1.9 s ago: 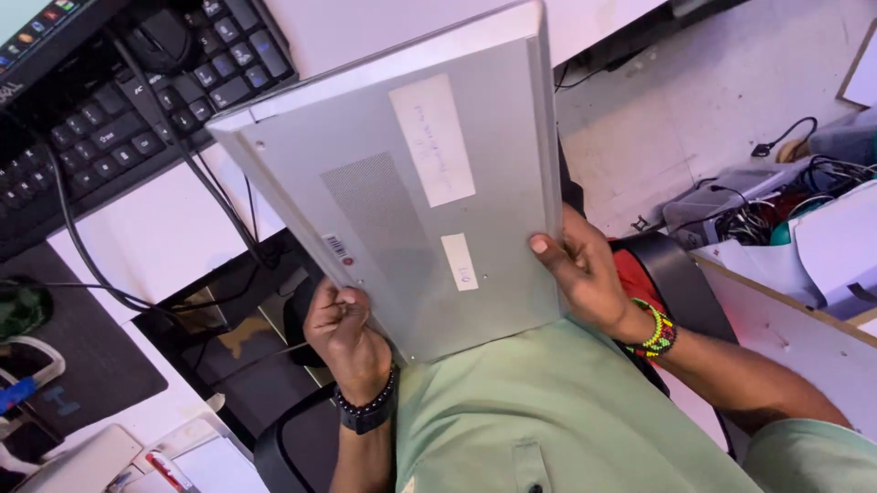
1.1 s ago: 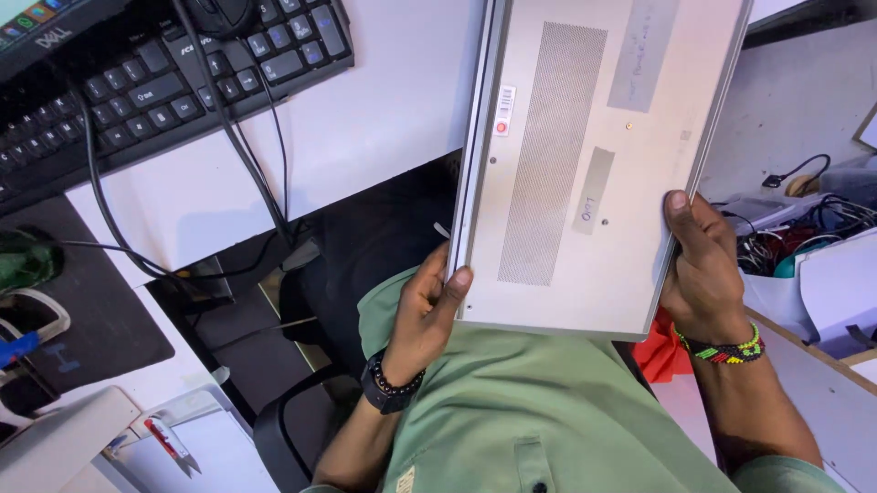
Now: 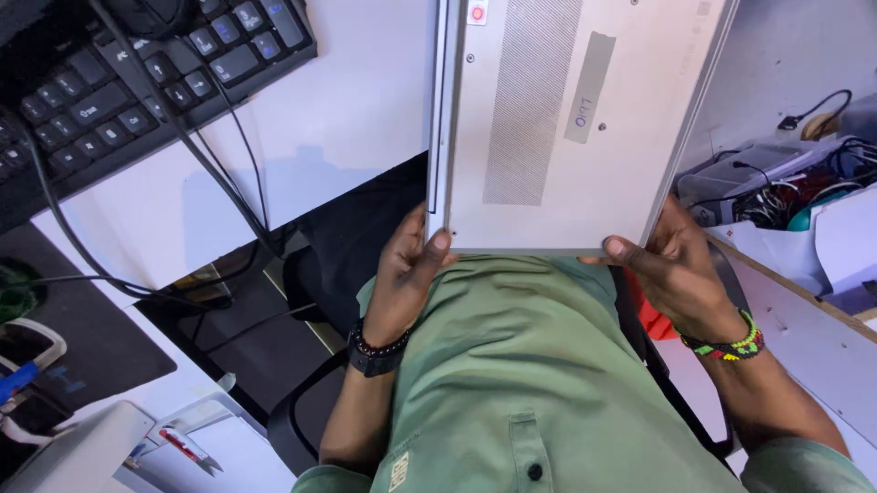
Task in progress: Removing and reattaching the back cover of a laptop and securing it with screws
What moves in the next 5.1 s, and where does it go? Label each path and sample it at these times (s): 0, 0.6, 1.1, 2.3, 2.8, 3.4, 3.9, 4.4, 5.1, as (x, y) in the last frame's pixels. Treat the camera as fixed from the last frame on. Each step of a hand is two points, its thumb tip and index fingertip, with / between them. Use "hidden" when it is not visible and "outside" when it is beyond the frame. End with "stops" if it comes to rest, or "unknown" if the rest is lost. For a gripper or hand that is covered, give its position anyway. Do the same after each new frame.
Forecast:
silver laptop: (569, 110) (559, 95) (537, 107) (573, 62) (625, 68) (625, 118) (636, 186) (676, 205) (658, 183)
left hand: (443, 235)/(443, 189) (432, 222)/(433, 197) (489, 251)/(483, 225) (419, 173)/(432, 169) (503, 342)/(490, 309) (530, 271)/(514, 202) (555, 332)/(527, 269) (538, 348)/(552, 293) (523, 301)/(556, 247)
right hand: (609, 245)/(614, 183) (593, 235)/(610, 192) (614, 236)/(601, 194) (642, 203)/(616, 185) (688, 102)/(639, 102) (614, 186)/(581, 155) (688, 132)/(661, 144) (659, 117)/(640, 93) (629, 119)/(614, 103)

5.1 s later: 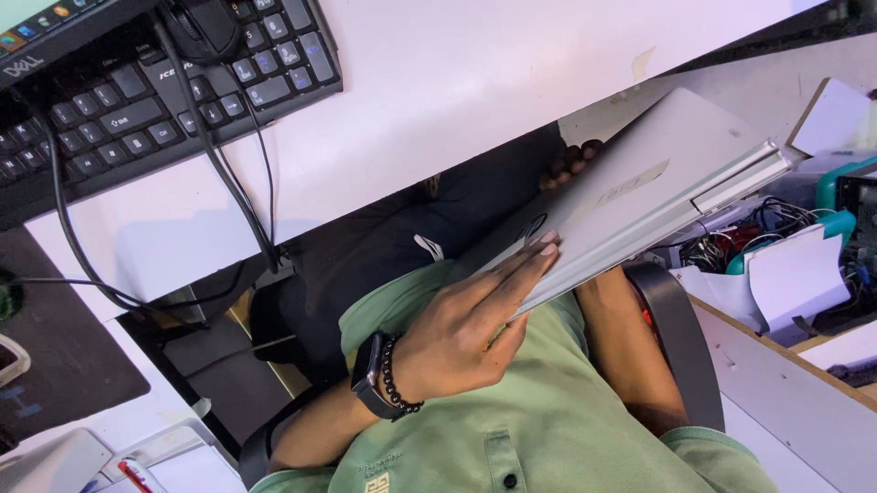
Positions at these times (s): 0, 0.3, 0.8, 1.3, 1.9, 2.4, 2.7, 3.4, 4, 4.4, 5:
silver laptop: (623, 212) (624, 216) (591, 196) (627, 227) (596, 223) (580, 233) (575, 234) (567, 233) (549, 231) (529, 290) (455, 297)
left hand: (518, 303)/(550, 250) (509, 303)/(547, 255) (589, 281)/(584, 172) (592, 275)/(625, 191) (521, 274)/(546, 232) (534, 263)/(547, 229) (520, 274)/(544, 233) (545, 261)/(539, 225) (497, 306)/(488, 236) (467, 348)/(475, 292) (369, 364)/(376, 305)
right hand: (595, 165)/(582, 152) (593, 166)/(580, 153) (611, 185)/(586, 161) (633, 255)/(656, 157) (672, 228)/(669, 167) (674, 219)/(678, 174) (668, 227)/(670, 184) (703, 207)/(662, 171) (628, 207)/(626, 176) (576, 285)/(569, 247) (534, 310)/(528, 259)

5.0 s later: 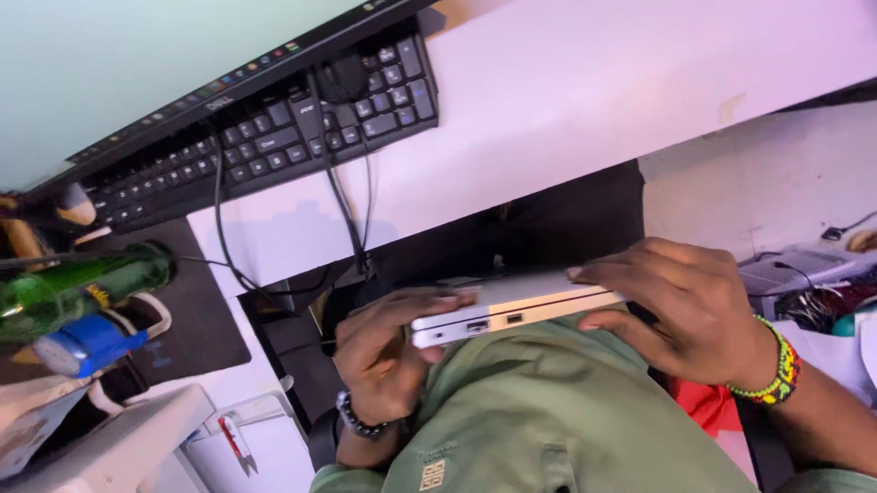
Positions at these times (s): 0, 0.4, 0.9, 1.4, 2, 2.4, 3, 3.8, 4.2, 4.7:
silver laptop: (514, 304) (464, 322) (445, 331) (493, 371) (519, 323) (521, 304) (522, 304) (514, 303) (522, 299) (551, 294)
left hand: (437, 348)/(445, 303) (334, 403)/(335, 329) (534, 360)/(514, 330) (355, 447)/(345, 415) (537, 357)/(524, 317) (492, 342)/(517, 308) (473, 360)/(451, 303) (462, 337)/(429, 304) (462, 333)/(445, 317) (553, 341)/(538, 292)
right hand: (587, 326)/(585, 279) (571, 316)/(554, 283) (541, 318)/(517, 286) (618, 355)/(634, 305) (581, 345)/(599, 309) (645, 302)/(650, 272) (658, 318)/(665, 284) (668, 302)/(680, 245) (670, 302)/(689, 228) (640, 311)/(648, 246)

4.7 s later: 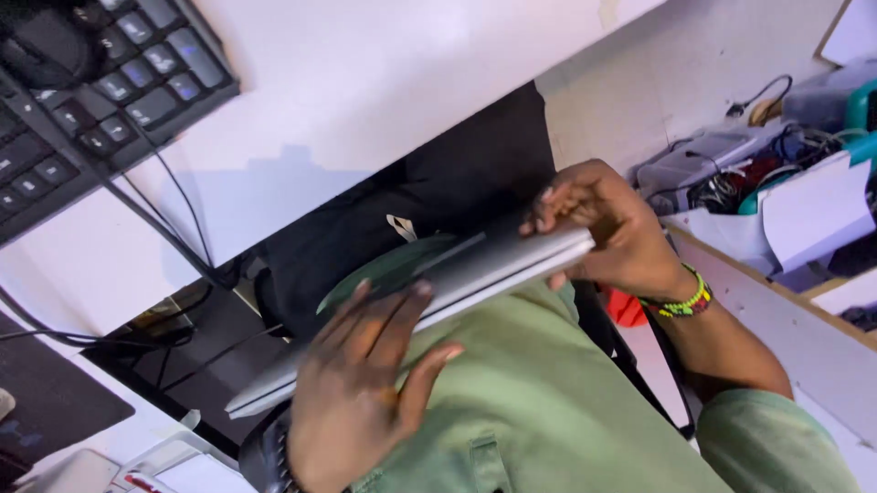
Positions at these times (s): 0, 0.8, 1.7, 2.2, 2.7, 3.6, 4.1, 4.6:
silver laptop: (445, 288) (481, 390) (319, 388) (292, 423) (353, 443) (333, 355) (335, 353) (327, 353)
left hand: (452, 349)/(428, 291) (457, 463)/(444, 409) (219, 480)/(197, 455) outside outside/(235, 492) (308, 452)/(194, 471) (325, 442)/(241, 473) (313, 454)/(238, 471)
right hand: (550, 282)/(550, 204) (630, 401)/(592, 350) (467, 356)/(439, 309) (425, 393)/(392, 354) outside (432, 319)/(407, 279) (432, 313)/(413, 261) (404, 336)/(399, 278)

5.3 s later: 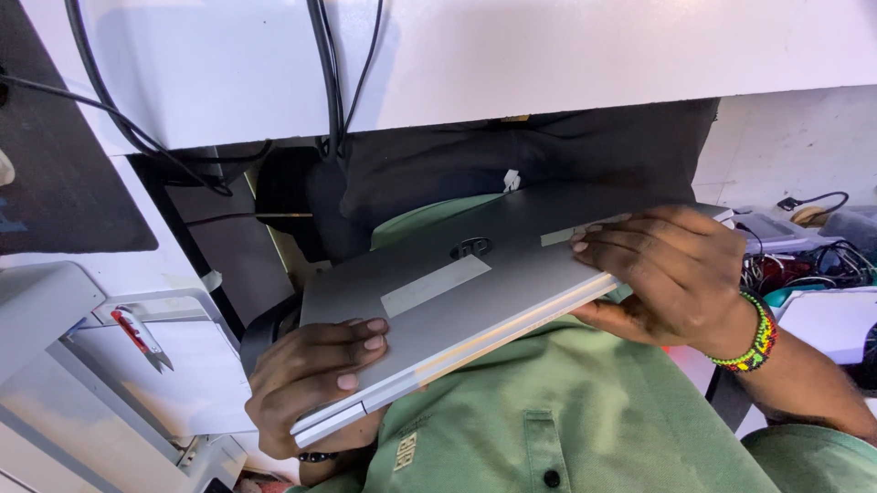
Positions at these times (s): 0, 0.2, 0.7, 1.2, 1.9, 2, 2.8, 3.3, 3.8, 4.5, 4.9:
silver laptop: (473, 290) (473, 288) (481, 286) (463, 260) (512, 230) (554, 223) hidden hidden (752, 27) (824, 5) (824, 5)
left hand: (367, 376)/(346, 377) (417, 375)/(345, 373) (426, 371)/(340, 364) (391, 336)/(314, 330) (406, 328)/(308, 322) (422, 308)/(325, 282) unknown
right hand: (566, 304)/(582, 252) (558, 300)/(581, 249) (560, 297)/(586, 244) (659, 207)/(660, 157) (692, 170)/(730, 194) (768, 176)/(788, 206) unknown

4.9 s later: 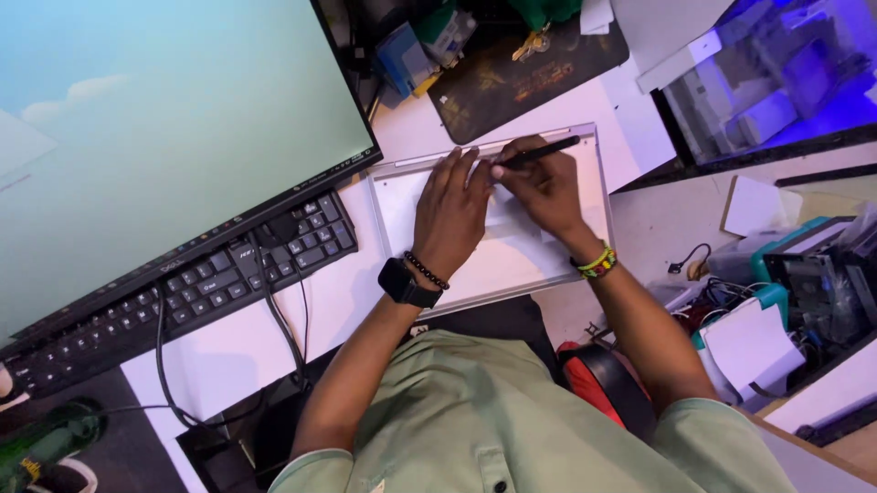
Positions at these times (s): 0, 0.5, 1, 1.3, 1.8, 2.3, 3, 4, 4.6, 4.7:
black screwdriver: (536, 153) (531, 140) (497, 149) (515, 144) (517, 144) (507, 134) (499, 138) (510, 141) (646, 160) (637, 189)
left hand: (491, 191)/(487, 164) (488, 183)/(472, 164) (527, 153)/(513, 112) (522, 131)/(530, 119) (524, 139)/(530, 119) (524, 144)/(535, 121) (527, 137)/(533, 118) (519, 135)/(524, 131) (496, 179)/(482, 152) (494, 175)/(481, 155)
right hand: (501, 169)/(508, 155) (498, 152)/(504, 147) (492, 159)/(499, 159) (494, 161)/(511, 154) (494, 143)/(514, 150) (500, 150)/(506, 155) (496, 151)/(503, 153) (500, 156)/(513, 161) (631, 166)/(625, 156) (627, 193)/(627, 188)

